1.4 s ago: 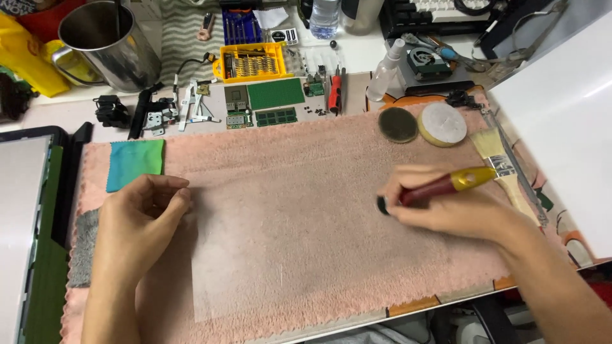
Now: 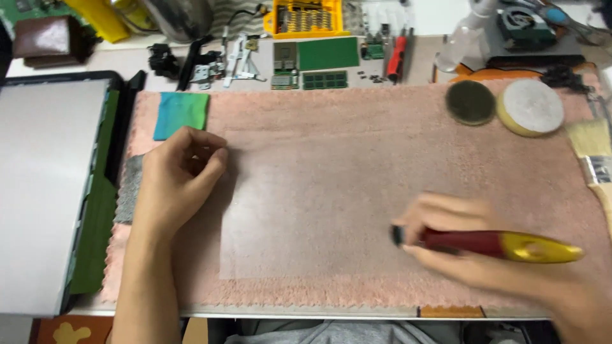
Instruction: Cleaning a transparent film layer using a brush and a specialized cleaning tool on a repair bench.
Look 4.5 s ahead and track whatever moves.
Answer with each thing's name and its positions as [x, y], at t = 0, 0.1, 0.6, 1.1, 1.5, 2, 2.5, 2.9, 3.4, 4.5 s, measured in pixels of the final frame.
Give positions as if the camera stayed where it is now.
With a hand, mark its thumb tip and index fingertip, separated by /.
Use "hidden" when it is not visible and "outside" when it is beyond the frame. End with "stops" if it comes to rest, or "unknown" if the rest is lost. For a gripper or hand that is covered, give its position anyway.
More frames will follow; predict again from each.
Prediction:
round brush with red and gold handle: [483, 243] [498, 223] [411, 201] [382, 211] [350, 197] [279, 212] [289, 239] [290, 238] [310, 276] [450, 262]
right hand: [416, 250]/[417, 254] [419, 239]/[426, 247] [353, 227]/[358, 231] [327, 239]/[338, 244] [300, 234]/[311, 236] [231, 236]/[235, 234] [235, 262]/[241, 266] [249, 261]/[251, 268] [263, 281]/[270, 283] [378, 270]/[385, 278]

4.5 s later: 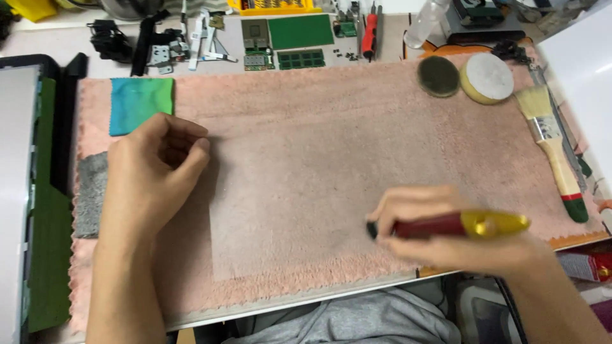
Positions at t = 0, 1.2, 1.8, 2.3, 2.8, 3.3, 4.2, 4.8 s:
round brush with red and gold handle: [447, 226] outside [567, 172] [568, 173] [491, 179] [256, 231] [515, 175] [347, 203]
transparent film sheet: [335, 194] [335, 194] [357, 168] [342, 162] [332, 194] stops
left hand: [200, 146]/[204, 140] [194, 134]/[191, 129] [172, 121]/[174, 118] [173, 128]/[175, 121] [184, 127]/[185, 125] [190, 133]/[192, 125] [195, 137]/[194, 127] [210, 144]/[211, 134]
right hand: [380, 244]/[388, 251] [507, 173]/[513, 173] [495, 155]/[510, 145] [495, 158]/[515, 144] [446, 178]/[448, 161] [220, 252]/[221, 248] [433, 185]/[437, 180] [295, 218]/[297, 214]

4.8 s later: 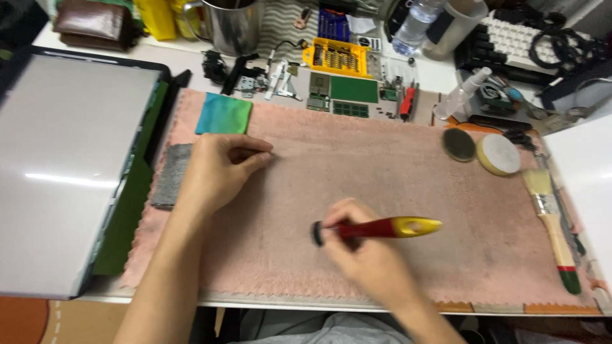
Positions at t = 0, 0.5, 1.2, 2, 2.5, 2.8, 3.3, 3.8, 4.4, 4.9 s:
round brush with red and gold handle: [375, 229] [544, 239] [366, 207] [369, 199] [436, 201] [536, 211] [293, 189] [530, 195] [292, 172] [528, 180]
right hand: [327, 233]/[329, 231] [477, 234]/[485, 222] [322, 217]/[327, 216] [326, 209]/[331, 205] [382, 208]/[390, 203] [463, 210]/[477, 204] [268, 201]/[274, 202] [465, 203]/[474, 198] [267, 189]/[275, 177] [462, 189]/[476, 179]

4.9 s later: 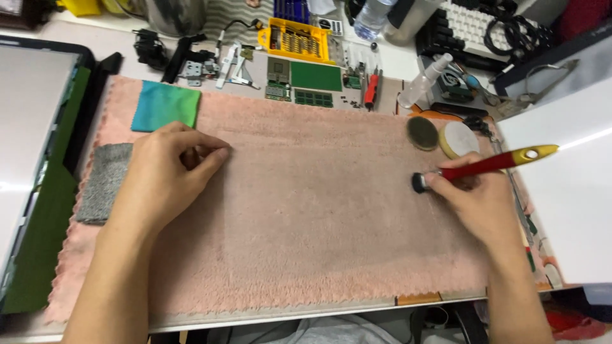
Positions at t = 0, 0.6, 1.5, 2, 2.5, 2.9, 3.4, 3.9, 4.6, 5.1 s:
round brush with red and gold handle: [483, 166] [253, 153] [284, 131] [448, 135] [494, 140] [506, 158] [517, 153] [326, 157] [253, 116] [267, 116]
transparent film sheet: [333, 212] [333, 212] [333, 212] [333, 212] [356, 208] [350, 202] [356, 204] [323, 206] [317, 211] [317, 211]
left hand: [219, 157]/[223, 148] [216, 112]/[210, 167] [209, 117]/[206, 172] [224, 144]/[226, 148] [228, 153]/[241, 142] [212, 144]/[220, 129] [218, 146]/[223, 132] [191, 126]/[205, 120] [175, 117]/[194, 108] [182, 119]/[197, 109]
right hand: [423, 178]/[436, 168] [222, 173]/[231, 160] [247, 157]/[257, 150] [392, 148]/[405, 139] [480, 137]/[484, 135] [476, 141]/[474, 136] [502, 136]/[493, 131] [265, 163]/[262, 150] [221, 158]/[223, 151] [237, 153]/[236, 148]

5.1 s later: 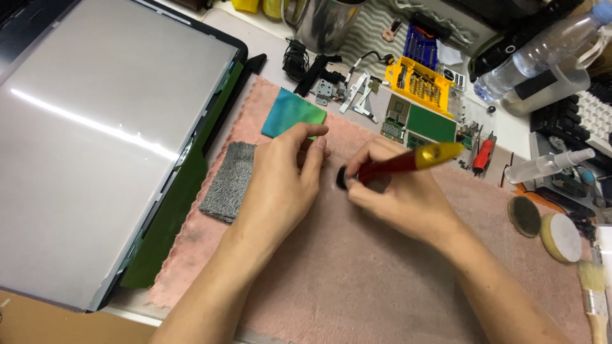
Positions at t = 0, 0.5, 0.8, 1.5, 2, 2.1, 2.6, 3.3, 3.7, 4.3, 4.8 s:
round brush with red and gold handle: [399, 163] [425, 163] [437, 169] [452, 187] [462, 185] [460, 196] [473, 191] [489, 198] [509, 215] [521, 221] [545, 219]
left hand: [319, 142]/[328, 134] [325, 145]/[330, 134] [319, 170]/[337, 139] [318, 176]/[334, 146] [320, 175]/[335, 149] [321, 176]/[333, 147] [329, 177]/[319, 153] [332, 176]/[325, 161] [325, 176]/[321, 159] [322, 177]/[318, 160] [319, 177]/[315, 160]
right hand: [353, 189]/[353, 183] [371, 190]/[373, 186] [376, 190]/[381, 186] [392, 204]/[395, 198] [398, 201]/[411, 202] [401, 203]/[409, 203] [422, 211]/[426, 210] [439, 211]/[446, 212] [451, 229]/[456, 225] [462, 226]/[470, 225] [483, 234]/[488, 231]

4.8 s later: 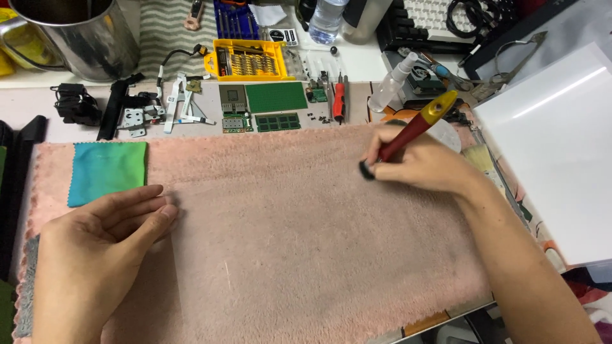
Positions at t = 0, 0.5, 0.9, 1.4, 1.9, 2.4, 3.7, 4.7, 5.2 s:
round brush with red and gold handle: [407, 135] [413, 136] [425, 149] [443, 157] [420, 159] [419, 154] [359, 172] [286, 184] [260, 173]
left hand: [170, 212]/[164, 195] [170, 213]/[163, 193] [169, 210]/[161, 190] [168, 209]/[159, 190] [174, 211]/[167, 191] [179, 209]/[176, 190] [181, 206]/[179, 184] [183, 205]/[183, 189] [179, 205]/[184, 190]
right hand: [367, 175]/[372, 169] [373, 173]/[376, 166] [384, 185]/[390, 179] [390, 183]/[395, 179] [373, 194]/[380, 188] [372, 194]/[381, 190] [316, 214]/[323, 209] [246, 231]/[258, 226] [220, 223]/[228, 220]

